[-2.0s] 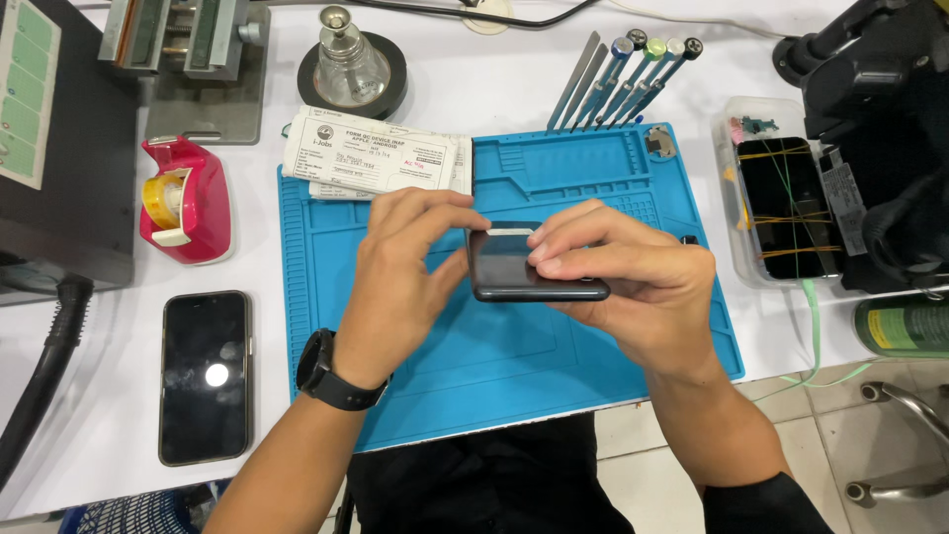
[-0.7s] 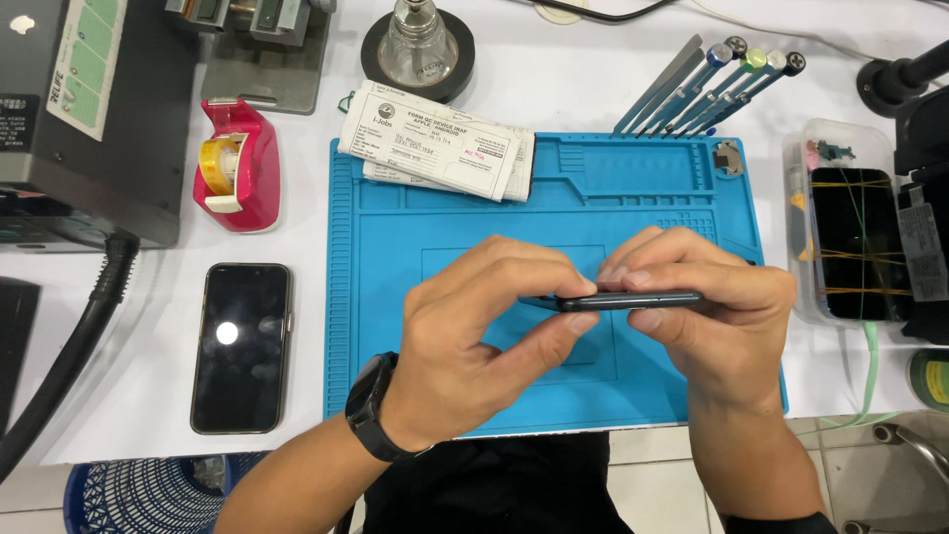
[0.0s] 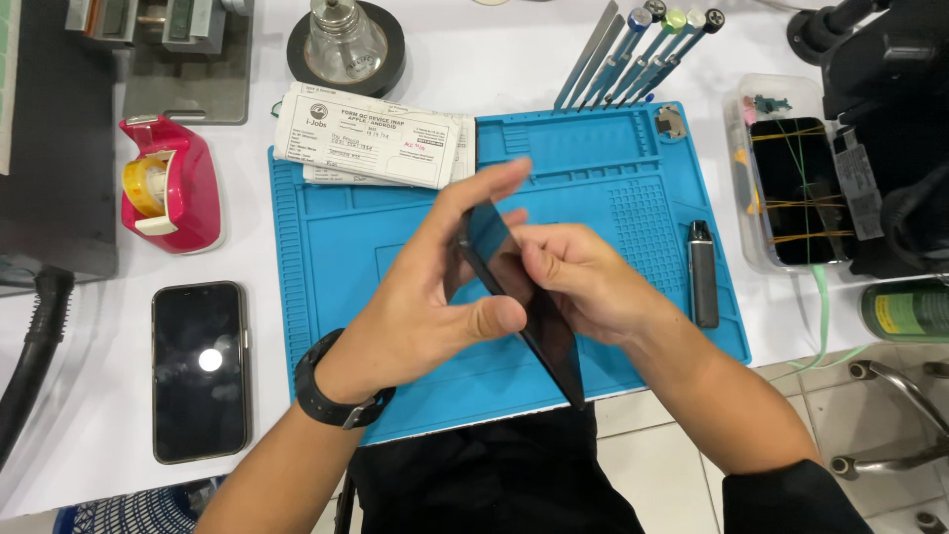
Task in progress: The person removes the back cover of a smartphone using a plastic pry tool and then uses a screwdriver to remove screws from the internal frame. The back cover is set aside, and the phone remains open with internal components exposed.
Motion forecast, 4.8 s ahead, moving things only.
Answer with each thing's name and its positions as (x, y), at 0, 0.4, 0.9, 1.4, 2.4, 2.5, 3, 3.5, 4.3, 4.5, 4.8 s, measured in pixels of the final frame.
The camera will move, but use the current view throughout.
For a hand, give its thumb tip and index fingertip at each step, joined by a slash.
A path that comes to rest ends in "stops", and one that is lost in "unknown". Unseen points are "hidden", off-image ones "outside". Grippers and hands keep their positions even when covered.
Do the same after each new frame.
left hand: (512, 315)/(517, 170) (498, 277)/(484, 243) (478, 255)/(493, 248) (486, 234)/(501, 236) (486, 239)/(503, 236) (486, 239)/(503, 235) (487, 241)/(503, 236) (496, 240)/(510, 238) (482, 235)/(497, 239) stops
right hand: (528, 248)/(509, 288) (663, 152)/(644, 159) (653, 98)/(646, 116) (604, 193)/(602, 197) (537, 248)/(549, 257) (533, 252)/(544, 261) (522, 261)/(533, 263) (590, 244)/(590, 255) (664, 96)/(655, 101) (657, 96)/(651, 103) (655, 106)/(666, 74)

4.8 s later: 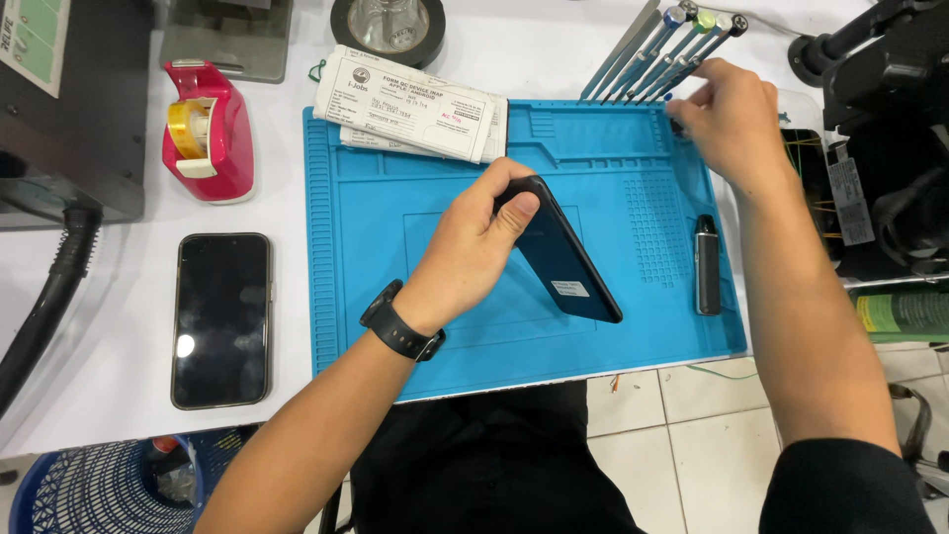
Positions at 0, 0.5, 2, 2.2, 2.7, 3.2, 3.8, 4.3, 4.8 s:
black smartphone with white sticker on its back: (562, 249) (564, 252) (554, 227) (555, 225) (553, 226) (551, 234) (546, 237) (554, 231) (554, 231)
black and silver vape pen: (707, 266) (714, 267) (722, 246) stops
left hand: (534, 193)/(537, 205) (538, 195)/(541, 207) (458, 149)/(486, 170) (497, 184)/(510, 159) (501, 185)/(508, 187) (497, 195)/(502, 204) (490, 199)/(501, 206) (504, 185)/(511, 190) (498, 183)/(508, 194)
right hand: (676, 105)/(687, 77) (697, 264)/(716, 222) (561, 211)/(545, 202) (561, 211)/(549, 203) (553, 217)/(553, 210) (553, 225)/(554, 220) (552, 222)/(551, 223) (558, 217)/(557, 218) (559, 219)/(557, 217)

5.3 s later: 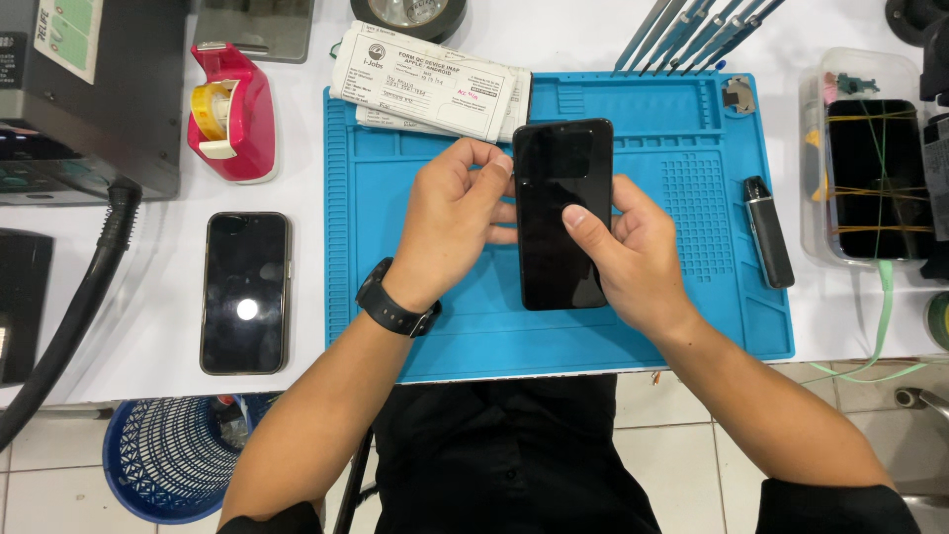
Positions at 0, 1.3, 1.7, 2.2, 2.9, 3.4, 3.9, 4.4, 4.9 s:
black smartphone with white sticker on its back: (564, 214) (573, 213) (573, 213) (578, 212) (585, 205) (586, 207) (599, 191) (523, 182) (505, 212)
small black SIM tray: hidden hidden hidden hidden (472, 174) (437, 178) (436, 179) hidden hidden
left hand: (504, 164)/(518, 173) (517, 166)/(516, 154) (514, 161)/(512, 154) (507, 162)/(519, 159) (464, 162)/(466, 157) (421, 173)/(423, 170) (563, 246)/(543, 230) (474, 134)/(479, 117) (515, 165)/(483, 154)
right hand: (574, 199)/(571, 197) (582, 191)/(577, 199) (584, 192)/(579, 198) (589, 202)/(580, 181) (595, 195)/(589, 169) (601, 190)/(589, 184) (610, 187)/(613, 178) (559, 255)/(538, 241) (622, 244)/(608, 194)

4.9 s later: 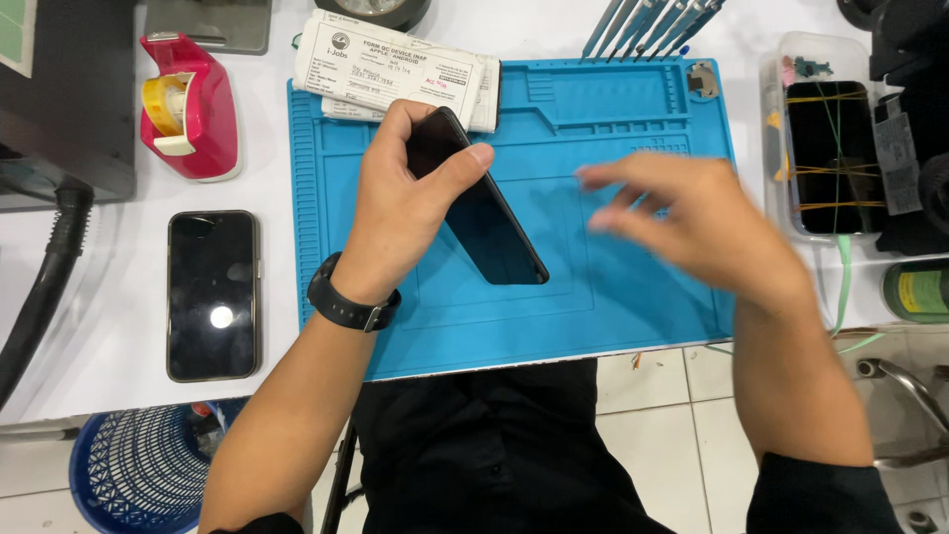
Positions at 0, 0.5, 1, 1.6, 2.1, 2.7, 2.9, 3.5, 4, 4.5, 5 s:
small dark pry pick: hidden hidden hidden (701, 77) (654, 166) (563, 272) (555, 266) (548, 259) (544, 247) (534, 232) (533, 217)
left hand: (485, 150)/(452, 141) (490, 155)/(454, 144) (489, 158)/(453, 147) (490, 157)/(454, 145) (489, 158)/(452, 151) (494, 165)/(457, 155) (491, 160)/(447, 145) (495, 163)/(444, 140) (492, 159)/(441, 139) (493, 152)/(431, 138) (496, 157)/(433, 141)
right hand: (594, 227)/(579, 179) (714, 81)/(702, 74) (714, 89)/(715, 77) (710, 84)/(725, 76) (656, 171)/(646, 151) (571, 275)/(565, 264) (566, 272)/(566, 266) (557, 265)/(557, 262) (553, 256)/(552, 254) (541, 235)/(542, 230) (538, 223)/(546, 225)

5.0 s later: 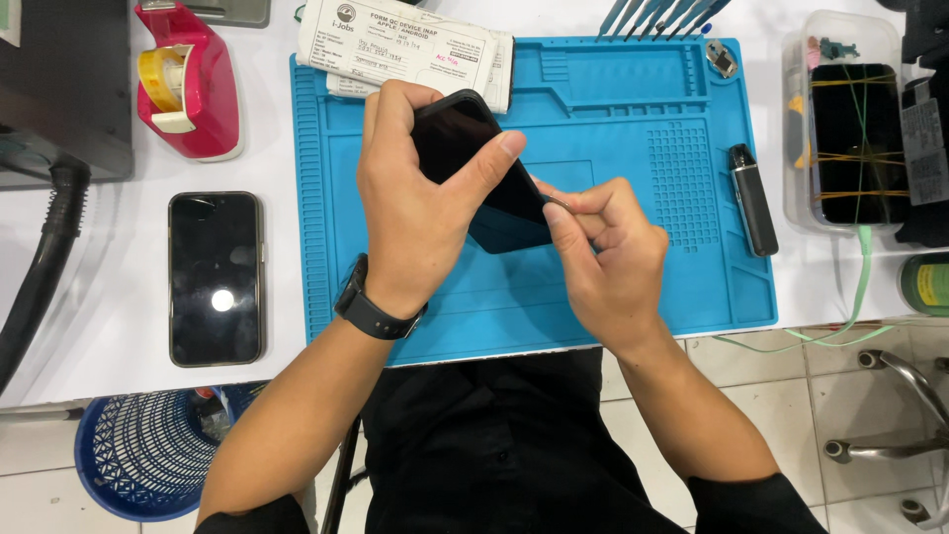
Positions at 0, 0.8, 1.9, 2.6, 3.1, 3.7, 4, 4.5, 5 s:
black smartphone with white sticker on its back: (483, 174) (489, 174) (515, 188) (510, 187) (515, 186) (511, 185) (515, 187) stops
small dark pry pick: (549, 202) hidden (568, 183) (559, 172) (570, 188) (564, 178) (561, 173) (584, 176) hidden
left hand: (514, 136)/(446, 119) (521, 141)/(464, 120) (520, 148)/(498, 124) (515, 146)/(492, 133) (513, 140)/(494, 128) (512, 142)/(486, 136) (521, 145)/(497, 130) (524, 146)/(503, 133) (528, 157)/(507, 138)
right hand: (554, 208)/(562, 210) (550, 202)/(557, 207) (574, 187)/(579, 195) (560, 183)/(568, 187) (573, 196)/(577, 197) (556, 181)/(564, 180) (565, 182)/(571, 184) (583, 180)/(596, 186) (562, 164)/(578, 173)

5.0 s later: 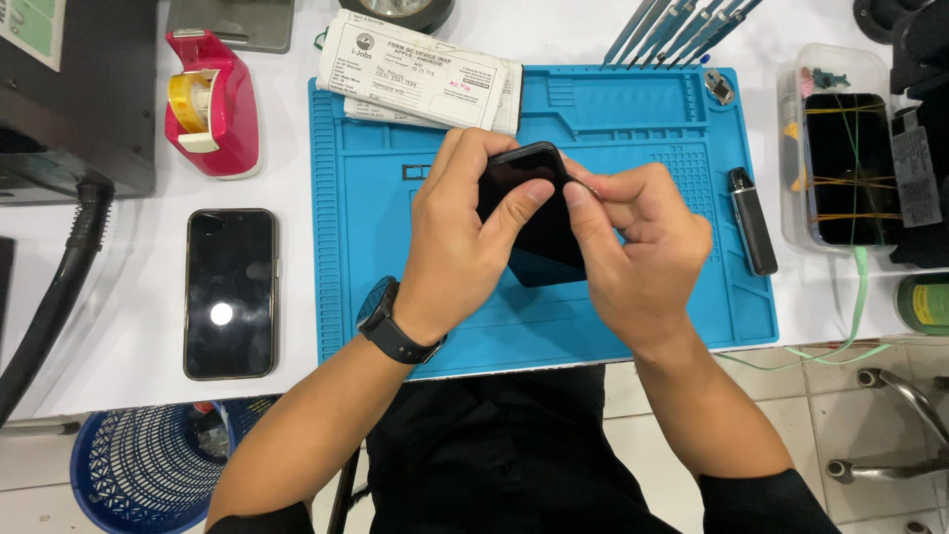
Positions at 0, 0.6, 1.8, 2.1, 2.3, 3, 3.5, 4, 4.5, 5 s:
black smartphone with white sticker on its back: (534, 214) (544, 216) (531, 196) (535, 208) (536, 213) (546, 215) (539, 209) (555, 223) (569, 230) (560, 228)
small dark pry pick: hidden hidden (633, 193) (614, 215) (612, 225) (601, 220) (609, 216) (618, 213) hidden hidden
left hand: (545, 182)/(525, 163) (543, 187)/(531, 168) (578, 222)/(527, 149) (583, 244)/(525, 139) (579, 243)/(523, 148) (578, 223)/(519, 180) (571, 211)/(510, 177) (587, 232)/(537, 189) (602, 234)/(573, 158) (603, 222)/(568, 142)
right hand: (576, 188)/(591, 196) (585, 165)/(591, 174) (636, 195)/(640, 170) (627, 212)/(630, 206) (627, 225)/(631, 222) (619, 222)/(619, 225) (607, 218)/(599, 221) (633, 211)/(643, 214) (613, 209)/(623, 205) (591, 213)/(592, 224)

